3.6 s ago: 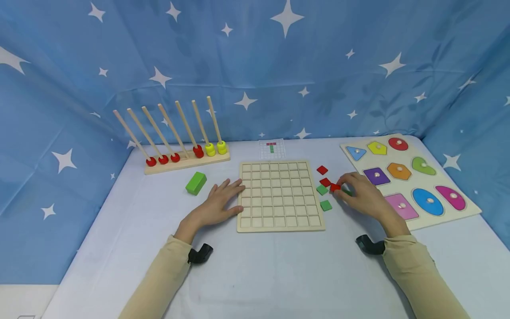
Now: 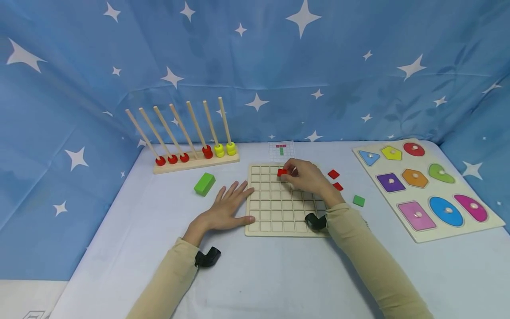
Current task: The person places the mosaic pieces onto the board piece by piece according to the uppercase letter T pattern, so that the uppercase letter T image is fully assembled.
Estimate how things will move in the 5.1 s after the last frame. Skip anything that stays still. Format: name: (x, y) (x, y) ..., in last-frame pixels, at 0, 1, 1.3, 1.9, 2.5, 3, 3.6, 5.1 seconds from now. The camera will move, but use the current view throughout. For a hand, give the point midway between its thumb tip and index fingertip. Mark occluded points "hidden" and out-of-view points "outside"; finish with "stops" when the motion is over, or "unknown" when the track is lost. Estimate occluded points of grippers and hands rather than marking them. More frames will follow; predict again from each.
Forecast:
red square mosaic tile: (338, 187) (338, 187) (338, 187) (338, 187) (338, 187) (338, 187) (338, 187) (334, 177)
right hand: (286, 175) (280, 177) (280, 179) (287, 173) (311, 171) (326, 174) (340, 179) (343, 174)

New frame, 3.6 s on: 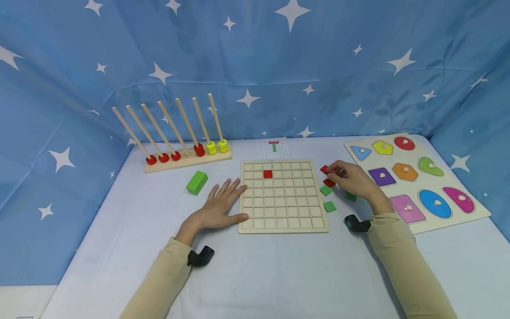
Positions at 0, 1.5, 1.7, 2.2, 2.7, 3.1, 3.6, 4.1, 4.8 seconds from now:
red square mosaic tile: (328, 183) (326, 173) (323, 170) (312, 168) (301, 169) (294, 169) (287, 169) (281, 170) (277, 174)
right hand: (332, 174) (335, 170) (331, 168) (319, 165) (309, 166) (302, 166) (295, 166) (288, 167) (284, 170)

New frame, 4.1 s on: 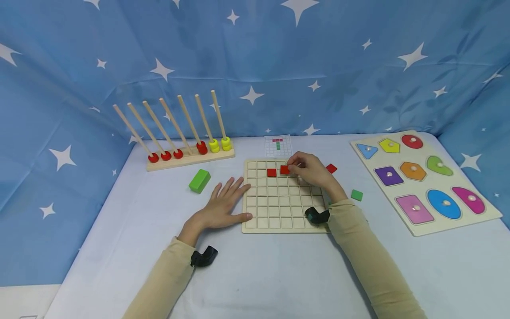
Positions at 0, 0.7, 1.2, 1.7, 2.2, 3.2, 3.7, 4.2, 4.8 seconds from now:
right hand: (293, 166) (288, 169) (295, 167) (316, 163) (333, 166) (333, 169) (335, 168) (337, 164) (330, 159)

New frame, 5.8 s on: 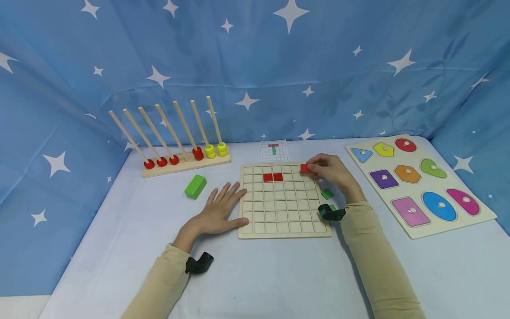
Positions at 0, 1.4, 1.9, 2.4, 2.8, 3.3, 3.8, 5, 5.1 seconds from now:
red square mosaic tile: (305, 168) (293, 174) (291, 175) stops
right hand: (312, 165) (299, 169) (297, 171) (295, 173) (294, 173) (294, 174) (298, 168) (330, 201) (332, 204)

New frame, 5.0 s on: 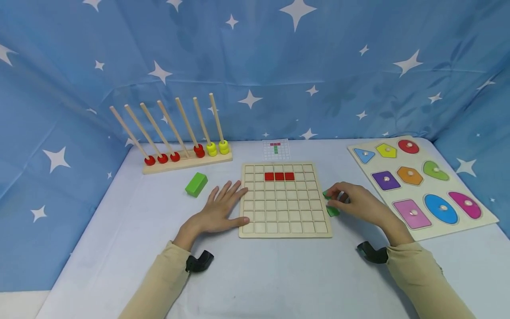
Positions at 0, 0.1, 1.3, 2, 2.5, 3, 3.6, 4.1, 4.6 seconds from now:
green square mosaic tile: (332, 211) (332, 211) (333, 210) (331, 203) (327, 195) (320, 191) (311, 186) (308, 185) (307, 183)
right hand: (332, 202) (334, 205) (337, 213) (338, 201) (333, 193) (326, 189) (318, 183) (313, 181) (313, 180)

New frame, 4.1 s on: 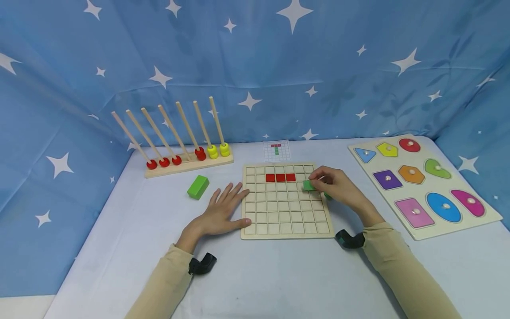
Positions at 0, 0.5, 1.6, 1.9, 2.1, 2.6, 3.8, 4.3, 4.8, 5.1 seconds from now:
green square mosaic tile: (308, 185) (308, 184) (294, 183) (289, 184) (285, 184) (282, 187) stops
right hand: (314, 182) (314, 180) (300, 179) (295, 179) (291, 180) (287, 184) (341, 188) (362, 202) stops

